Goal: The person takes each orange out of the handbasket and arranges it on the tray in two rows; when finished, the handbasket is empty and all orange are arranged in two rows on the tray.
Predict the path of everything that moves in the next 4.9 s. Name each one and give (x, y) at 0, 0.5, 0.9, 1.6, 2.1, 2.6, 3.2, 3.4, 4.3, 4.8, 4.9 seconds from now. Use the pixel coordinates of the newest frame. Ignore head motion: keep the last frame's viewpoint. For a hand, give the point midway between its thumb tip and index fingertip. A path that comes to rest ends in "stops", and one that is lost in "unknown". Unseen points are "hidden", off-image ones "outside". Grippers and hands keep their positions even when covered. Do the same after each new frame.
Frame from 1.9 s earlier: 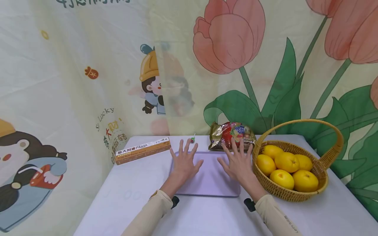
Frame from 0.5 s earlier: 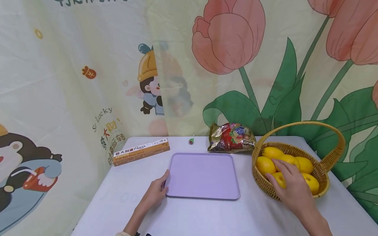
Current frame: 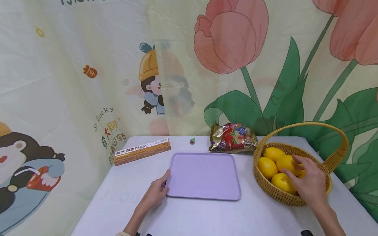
orange: (288, 164) (289, 165) (290, 165) (295, 164) (262, 168) (209, 167) (187, 161) (184, 159) stops
right hand: (288, 165) (294, 162) (294, 160) (298, 160) (264, 162) (208, 160) (186, 157) (183, 155) (180, 156) stops

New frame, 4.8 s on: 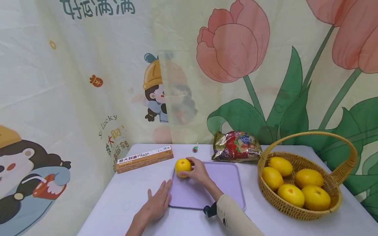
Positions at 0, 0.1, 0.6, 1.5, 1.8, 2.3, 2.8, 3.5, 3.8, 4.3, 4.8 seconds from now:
orange: (315, 198) (315, 198) (315, 198) (315, 198) (315, 198) (315, 198) (315, 198) (315, 197) (316, 196) (317, 188) (285, 183)
right hand: (182, 165) (182, 165) (183, 165) (197, 166) (230, 172) (305, 178) (313, 187) (314, 194) (317, 190) (320, 181) (288, 175)

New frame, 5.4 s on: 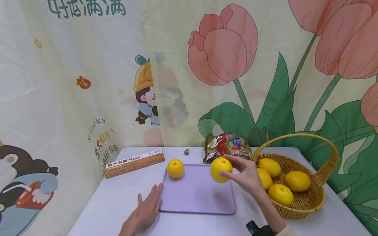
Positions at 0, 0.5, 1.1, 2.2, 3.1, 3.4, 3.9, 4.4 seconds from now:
orange: (221, 170) (205, 163) (198, 166) stops
right hand: (222, 164) (204, 158) (196, 161) (197, 163) (200, 167) (211, 174) (259, 177) (282, 183)

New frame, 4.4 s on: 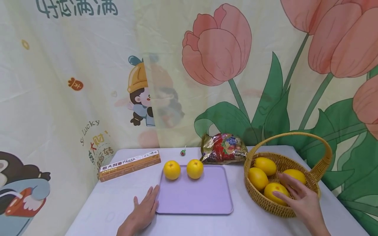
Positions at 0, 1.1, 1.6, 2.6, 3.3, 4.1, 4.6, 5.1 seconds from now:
orange: (275, 193) (276, 193) (279, 190) (241, 180) (222, 169) (218, 169) stops
right hand: (278, 182) (274, 188) (278, 183) (241, 174) (220, 165) (217, 164) stops

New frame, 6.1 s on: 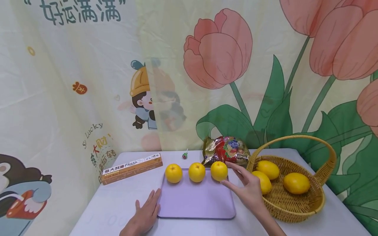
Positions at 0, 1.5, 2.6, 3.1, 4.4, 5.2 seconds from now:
orange: (263, 182) (263, 182) (264, 188) (266, 187) (211, 183) (175, 199)
right hand: (224, 173) (259, 174) (262, 183) (265, 183) (211, 180) (173, 197)

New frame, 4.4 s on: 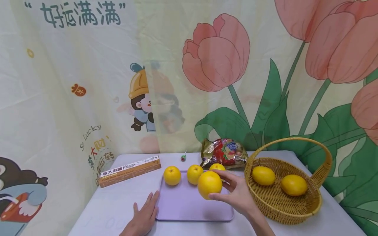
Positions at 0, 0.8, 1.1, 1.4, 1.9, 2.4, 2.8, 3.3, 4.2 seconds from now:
orange: (210, 185) (174, 201) (171, 204) stops
right hand: (210, 182) (171, 199) (168, 202) (168, 201) (168, 200) (169, 199) (176, 193) (202, 192) (260, 162)

